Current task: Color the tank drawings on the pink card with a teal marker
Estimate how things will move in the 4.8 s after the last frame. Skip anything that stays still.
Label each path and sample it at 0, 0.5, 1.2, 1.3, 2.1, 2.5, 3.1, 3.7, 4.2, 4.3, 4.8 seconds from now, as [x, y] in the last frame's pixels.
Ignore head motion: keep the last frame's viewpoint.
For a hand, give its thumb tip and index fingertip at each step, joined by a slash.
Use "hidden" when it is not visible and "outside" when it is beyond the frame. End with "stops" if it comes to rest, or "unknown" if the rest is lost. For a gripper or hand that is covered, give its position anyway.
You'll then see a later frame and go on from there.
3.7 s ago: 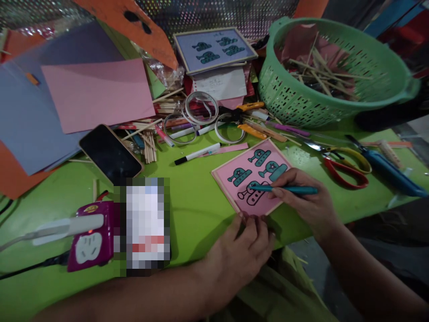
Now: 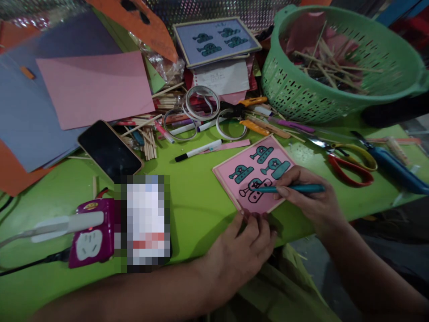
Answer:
right hand: [272, 187]/[280, 191] [273, 187]/[282, 191] [278, 183]/[285, 187] [280, 183]/[286, 187] [274, 184]/[284, 188] stops

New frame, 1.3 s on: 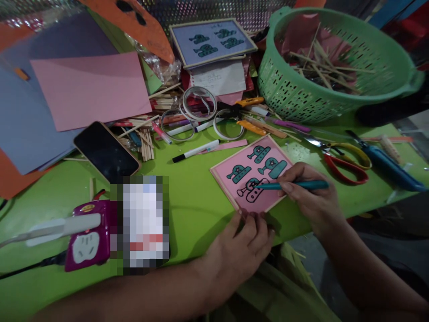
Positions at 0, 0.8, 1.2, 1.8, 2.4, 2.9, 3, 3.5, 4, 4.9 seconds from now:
right hand: [276, 182]/[283, 187] [271, 183]/[281, 188] [270, 183]/[280, 186] [272, 182]/[281, 187] [272, 186]/[278, 188] [272, 185]/[279, 187] [272, 185]/[278, 188] [272, 183]/[279, 188] [272, 186]/[279, 189] [268, 186]/[274, 187]

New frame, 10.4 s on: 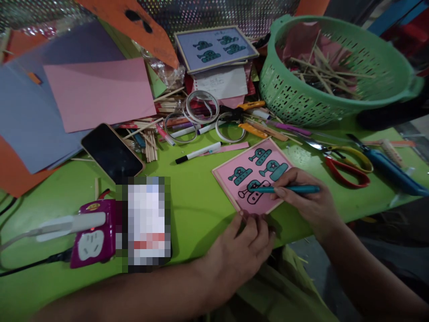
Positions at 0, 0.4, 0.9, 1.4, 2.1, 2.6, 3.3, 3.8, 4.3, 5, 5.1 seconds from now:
teal marker: [288, 190] [290, 189] [291, 188] [290, 189] [292, 189] [297, 186] [294, 188] [294, 187] [295, 187] [299, 185] [301, 185]
right hand: [271, 188]/[277, 191] [273, 186]/[280, 191] [272, 184]/[282, 190] [271, 185]/[280, 190] [273, 184]/[284, 190] [281, 181]/[286, 188] [277, 182]/[285, 189] [277, 182]/[286, 188] [278, 182]/[286, 188] [283, 180]/[289, 186] [285, 181]/[288, 186]

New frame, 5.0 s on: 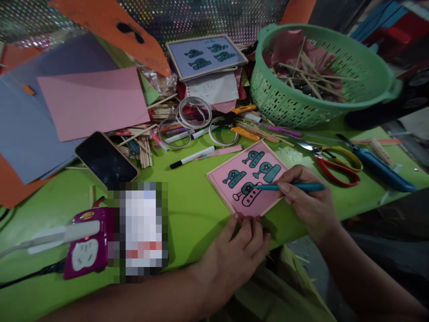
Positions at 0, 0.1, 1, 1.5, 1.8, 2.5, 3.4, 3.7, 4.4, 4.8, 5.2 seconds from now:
teal marker: [291, 187] [292, 187] [274, 197] [274, 196] [273, 197] [276, 195] [275, 196] [275, 196] [277, 195] [273, 197] [272, 197]
right hand: [276, 182]/[281, 188] [277, 183]/[281, 188] [257, 196]/[265, 197] [256, 195]/[266, 197] [257, 196]/[264, 197] [260, 194]/[268, 197] [259, 194]/[267, 196] [260, 194]/[267, 196] [260, 193]/[269, 196] [258, 197]/[266, 198] [255, 196]/[264, 197]

